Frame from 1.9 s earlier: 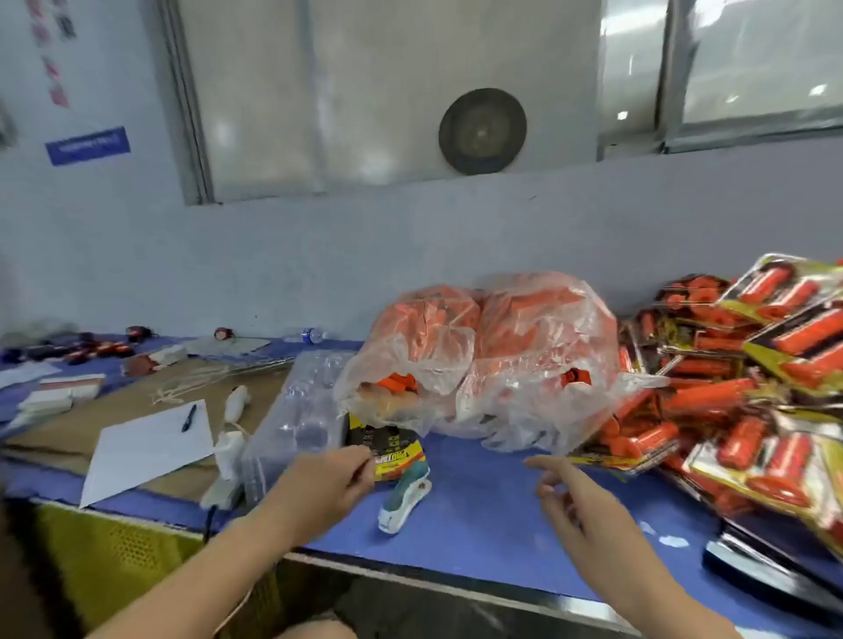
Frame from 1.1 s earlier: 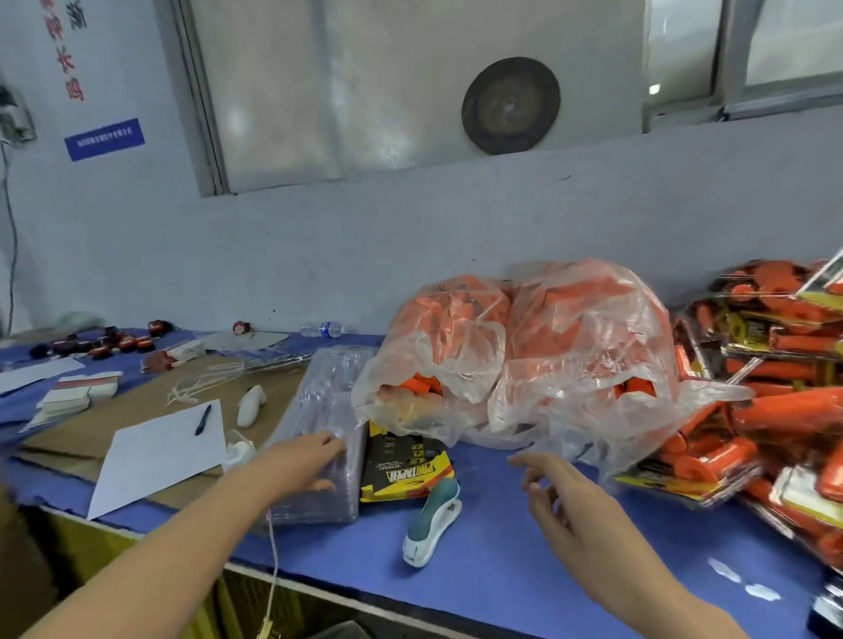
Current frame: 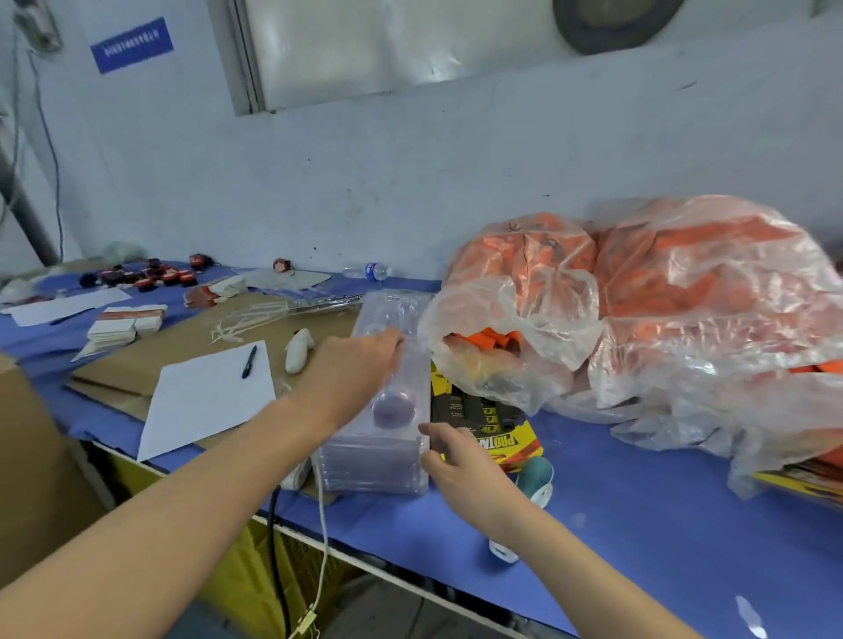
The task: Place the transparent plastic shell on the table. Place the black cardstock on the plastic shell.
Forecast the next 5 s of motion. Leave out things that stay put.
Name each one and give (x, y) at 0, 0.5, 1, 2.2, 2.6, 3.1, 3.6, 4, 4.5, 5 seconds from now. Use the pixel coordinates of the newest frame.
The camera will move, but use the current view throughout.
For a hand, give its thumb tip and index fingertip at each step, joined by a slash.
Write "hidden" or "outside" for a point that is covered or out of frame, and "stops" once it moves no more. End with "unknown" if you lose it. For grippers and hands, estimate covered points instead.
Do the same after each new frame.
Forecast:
transparent plastic clamshell: (389, 369) outside outside (753, 568) stops
left hand: (390, 359)/(384, 355) outside (622, 381)/(627, 409) (620, 490)/(612, 461) (614, 434)/(618, 421) (505, 455)/(503, 432) (490, 458)/(493, 443) (484, 453)/(486, 448) (482, 459)/(488, 443) (474, 438)/(465, 440)
right hand: (427, 444)/(417, 420) (637, 236)/(626, 213) outside outside (797, 464)/(760, 459) (711, 444)/(687, 440) (730, 455)/(703, 453) (718, 457)/(697, 456) (712, 457)/(687, 451) (709, 459)/(685, 451)

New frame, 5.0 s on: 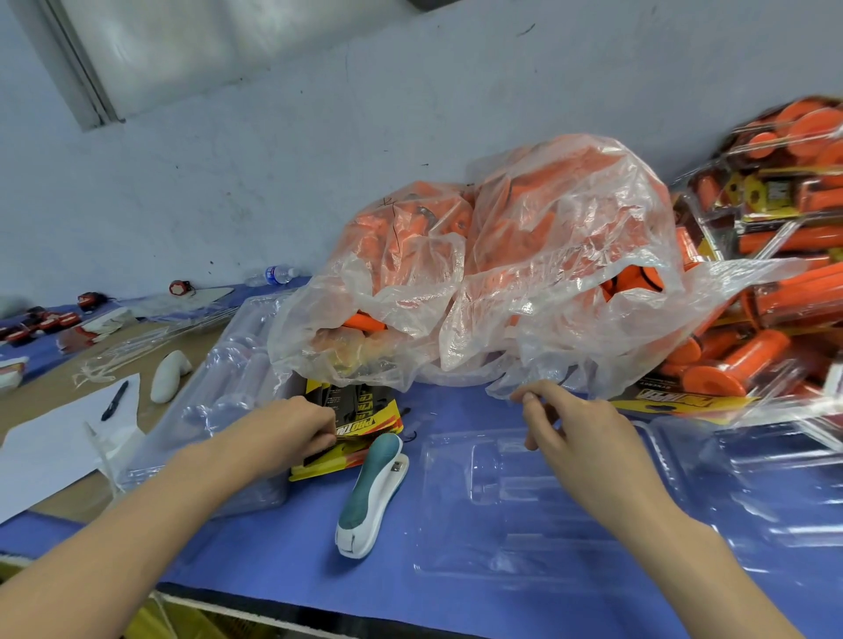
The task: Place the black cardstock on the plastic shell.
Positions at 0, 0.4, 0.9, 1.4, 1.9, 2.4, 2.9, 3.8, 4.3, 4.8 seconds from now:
black and yellow cardstock: (348, 411) (345, 413) (340, 405) (300, 232) (455, 342) (547, 444) (551, 484) (557, 493) (548, 491) (528, 486)
left hand: (329, 432)/(322, 437) (336, 432)/(309, 426) (339, 399)/(308, 399) (242, 161)/(224, 171) (375, 332)/(384, 345) (428, 401)/(428, 386) (434, 455)/(443, 453) (485, 489)/(483, 443) (483, 475)/(483, 445) (640, 595)/(666, 555)
right hand: (531, 402)/(515, 399) (506, 409)/(489, 403) (379, 425)/(371, 411) (376, 421)/(376, 431) (621, 341)/(585, 334) (642, 401)/(640, 363) (667, 429)/(647, 412) (647, 458)/(631, 460) (644, 463)/(627, 454) (642, 466)/(625, 456)

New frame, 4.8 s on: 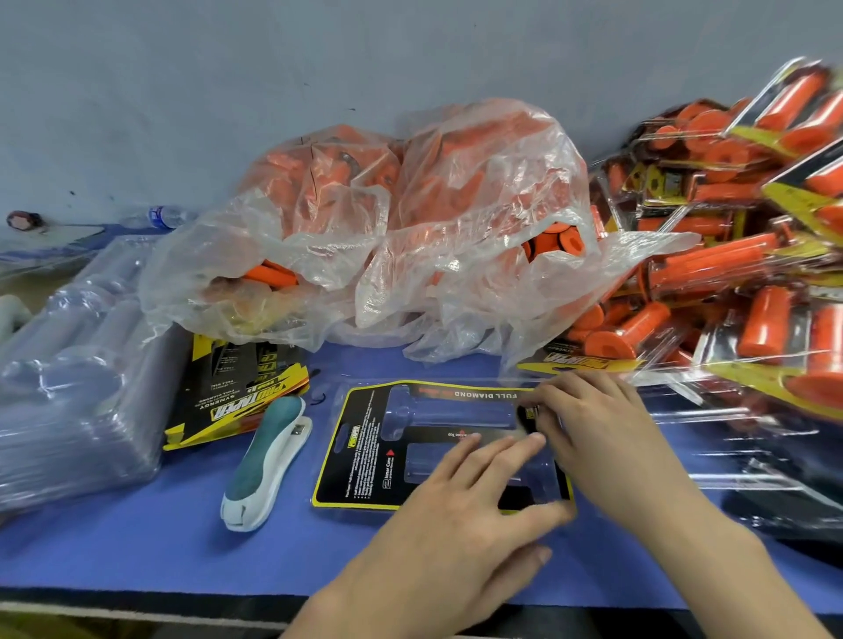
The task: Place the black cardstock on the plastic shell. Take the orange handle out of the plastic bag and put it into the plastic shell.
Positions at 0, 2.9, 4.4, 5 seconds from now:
orange handle grip: hidden (538, 240) (430, 353) (458, 406)
left hand: (539, 542)/(564, 503) (532, 230)/(521, 258) (369, 343)/(371, 375) (404, 381)/(396, 419)
right hand: (547, 423)/(533, 413) (569, 297)/(549, 279) (540, 342)/(527, 324) (536, 401)/(522, 378)

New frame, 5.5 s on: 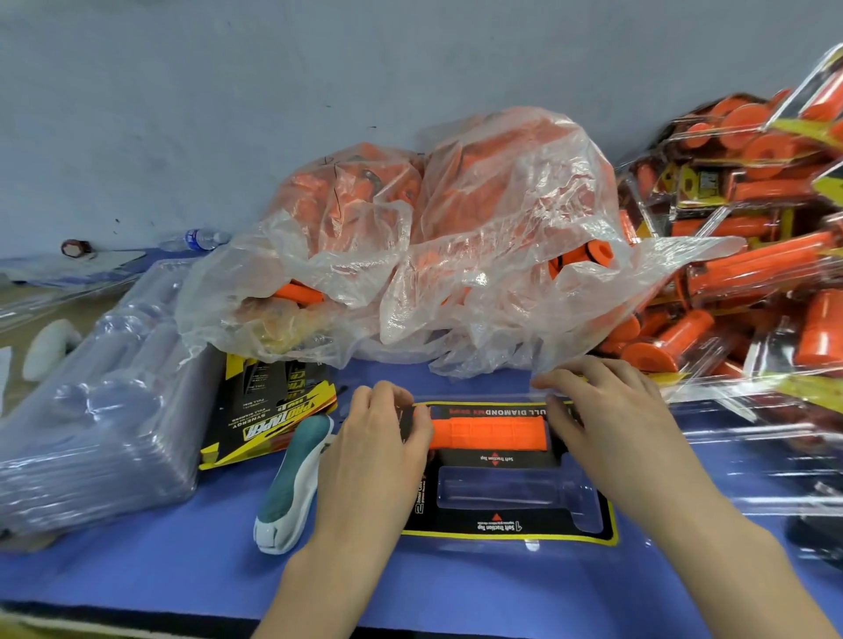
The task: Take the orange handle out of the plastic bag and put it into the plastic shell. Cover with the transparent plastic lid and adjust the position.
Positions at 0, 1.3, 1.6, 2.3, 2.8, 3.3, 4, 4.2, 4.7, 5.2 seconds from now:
transparent plastic clamshell: (527, 480) (527, 480) (527, 480) (527, 480) (527, 480) (527, 480) (527, 480) (527, 480) (572, 481) (553, 462)
orange handle grip: hidden hidden hidden hidden (294, 273) (547, 329) (518, 462) (531, 477) (509, 490) (509, 490)
right hand: (556, 408)/(544, 390) (505, 345)/(482, 340) (526, 344)/(500, 339) (551, 350)/(527, 345) (556, 335)/(524, 324) (581, 317)/(535, 311) (629, 352)/(605, 335) (640, 350)/(618, 331) (729, 475)/(727, 463) (708, 503)/(744, 487)

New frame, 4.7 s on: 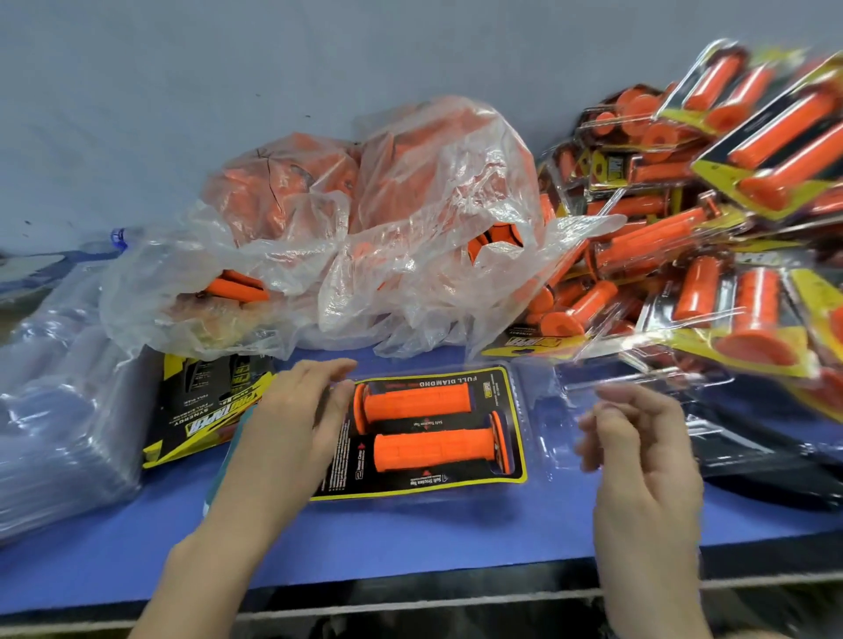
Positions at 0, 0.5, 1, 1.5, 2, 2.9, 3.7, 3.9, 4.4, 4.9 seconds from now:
transparent plastic clamshell: (494, 432) (480, 421) (417, 427) (405, 421) (416, 428) (449, 451) (460, 465) (489, 476) (522, 481) (528, 466)
black and yellow cardstock: (411, 432) (411, 432) (414, 430) (402, 421) (413, 428) (446, 456) (461, 467) (490, 476) (526, 480) (532, 465)
orange handle grip: (412, 403) (412, 403) (420, 403) (420, 394) (432, 398) (439, 425) (460, 409) (480, 416) (480, 425) (472, 431)
orange handle grip: (441, 448) (441, 448) (445, 450) (434, 434) (453, 443) (492, 440) (421, 448) (453, 455) (498, 485) (513, 483)
left hand: (349, 384)/(356, 366) (294, 384)/(304, 365) (362, 454)/(362, 418) (426, 466)/(435, 466) (425, 459)/(425, 472) (347, 489)/(361, 479) (426, 502)/(437, 517) (474, 518)/(481, 538) (387, 505)/(397, 463) (390, 519)/(389, 518)
right hand: (605, 407)/(599, 396) (598, 434)/(620, 416) (511, 514)/(476, 478) (499, 490)/(502, 479) (525, 484)/(541, 487) (520, 453)/(513, 464) (501, 451)/(491, 406) (535, 441)/(530, 417) (534, 410)/(529, 416) (510, 394)/(498, 407)

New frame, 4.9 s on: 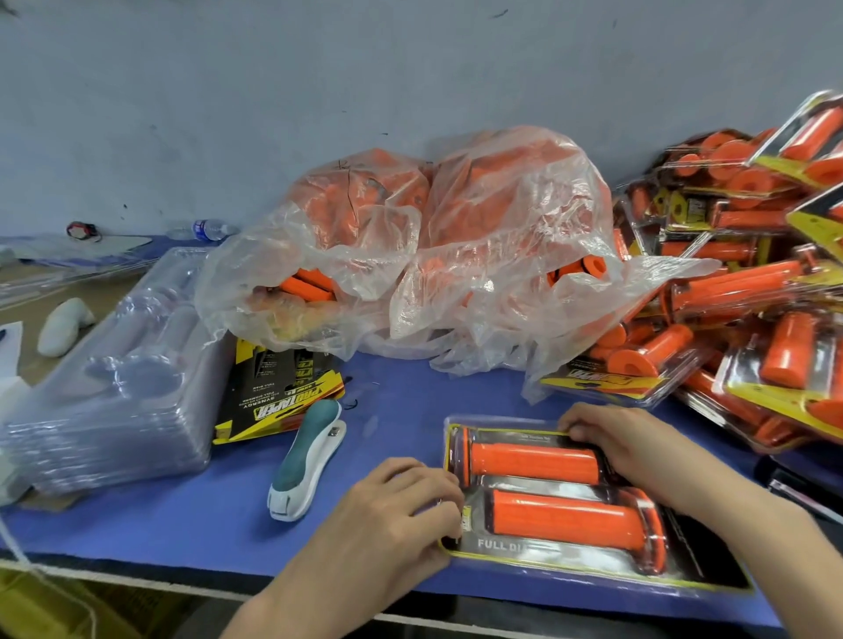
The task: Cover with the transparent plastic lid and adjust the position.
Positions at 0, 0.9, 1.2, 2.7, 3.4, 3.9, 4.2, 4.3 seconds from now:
transparent plastic clamshell: (586, 507) (585, 510) (579, 533) (541, 483) (500, 468) (505, 482) (513, 498) (509, 496)
black and yellow cardstock: (590, 507) (585, 510) (579, 533) (541, 483) (500, 470) (505, 482) (510, 498) (505, 496)
orange handle grip: (529, 461) (524, 476) (539, 504) (486, 451) (464, 430) (463, 458) (466, 473) (463, 470)
orange handle grip: (574, 522) (602, 492) (611, 524) (526, 494) (476, 476) (515, 499) stops
left hand: (447, 536)/(449, 535) (465, 499)/(477, 507) (516, 589)/(518, 559) (381, 470)/(411, 473) (420, 474)/(408, 484) (498, 553)/(480, 550) (415, 549)/(425, 537) (422, 555)/(428, 536)
right hand: (574, 430)/(563, 441) (477, 577)/(480, 546) (523, 570)/(525, 587) (508, 521)/(505, 518) (571, 528)/(593, 543) (587, 529)/(584, 530) (610, 524)/(600, 529) (594, 536)/(589, 525)

